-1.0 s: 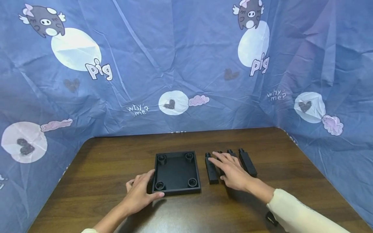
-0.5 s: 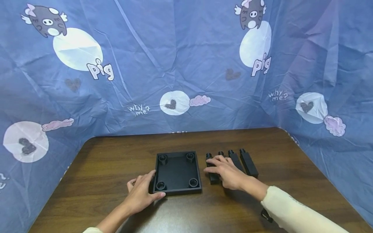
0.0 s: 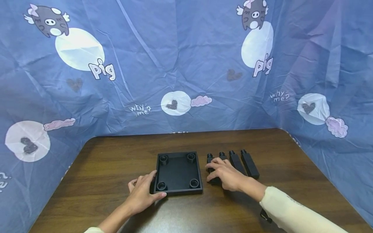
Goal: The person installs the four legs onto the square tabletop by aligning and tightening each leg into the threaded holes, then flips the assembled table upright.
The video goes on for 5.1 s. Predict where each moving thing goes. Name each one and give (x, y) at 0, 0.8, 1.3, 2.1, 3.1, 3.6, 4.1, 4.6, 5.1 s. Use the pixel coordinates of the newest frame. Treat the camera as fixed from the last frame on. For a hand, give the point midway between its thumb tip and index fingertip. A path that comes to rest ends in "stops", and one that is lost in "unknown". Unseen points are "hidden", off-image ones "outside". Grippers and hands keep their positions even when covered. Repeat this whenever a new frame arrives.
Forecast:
black square table leg: (213, 169) (213, 170) (209, 168) (207, 157) (193, 150) (181, 147) (167, 146) (162, 148) (162, 148)
right hand: (213, 175) (211, 176) (204, 165) (202, 154) (191, 143) (180, 138) (166, 136) (161, 139) (161, 140)

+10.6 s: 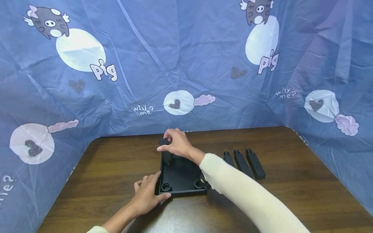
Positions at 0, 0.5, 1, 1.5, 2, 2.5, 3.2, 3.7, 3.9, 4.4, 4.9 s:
right hand: (161, 143) (160, 141) (161, 142) (161, 142) (162, 142) (174, 144) (193, 148) (206, 156) (210, 159) (222, 166) (228, 172)

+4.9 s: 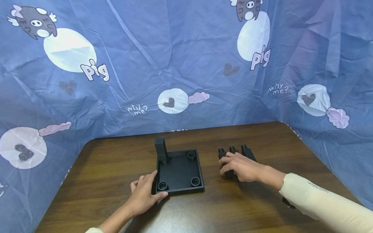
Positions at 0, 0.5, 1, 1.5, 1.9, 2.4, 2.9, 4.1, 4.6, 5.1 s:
black square table leg: (226, 164) (225, 164) (225, 163) (225, 163) (222, 164) (219, 157) (215, 150) (193, 141) (191, 145) (192, 146)
right hand: (224, 169) (226, 173) (226, 172) (225, 172) (217, 165) (215, 154) (213, 141) (192, 131) (189, 135) (188, 137)

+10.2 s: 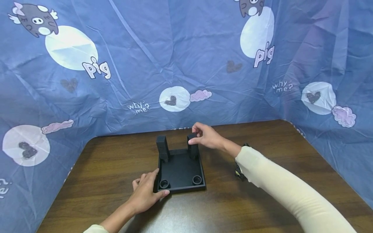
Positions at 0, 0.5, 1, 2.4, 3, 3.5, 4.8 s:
right hand: (189, 137) (188, 133) (187, 136) (193, 134) (206, 142) (215, 149) (241, 166)

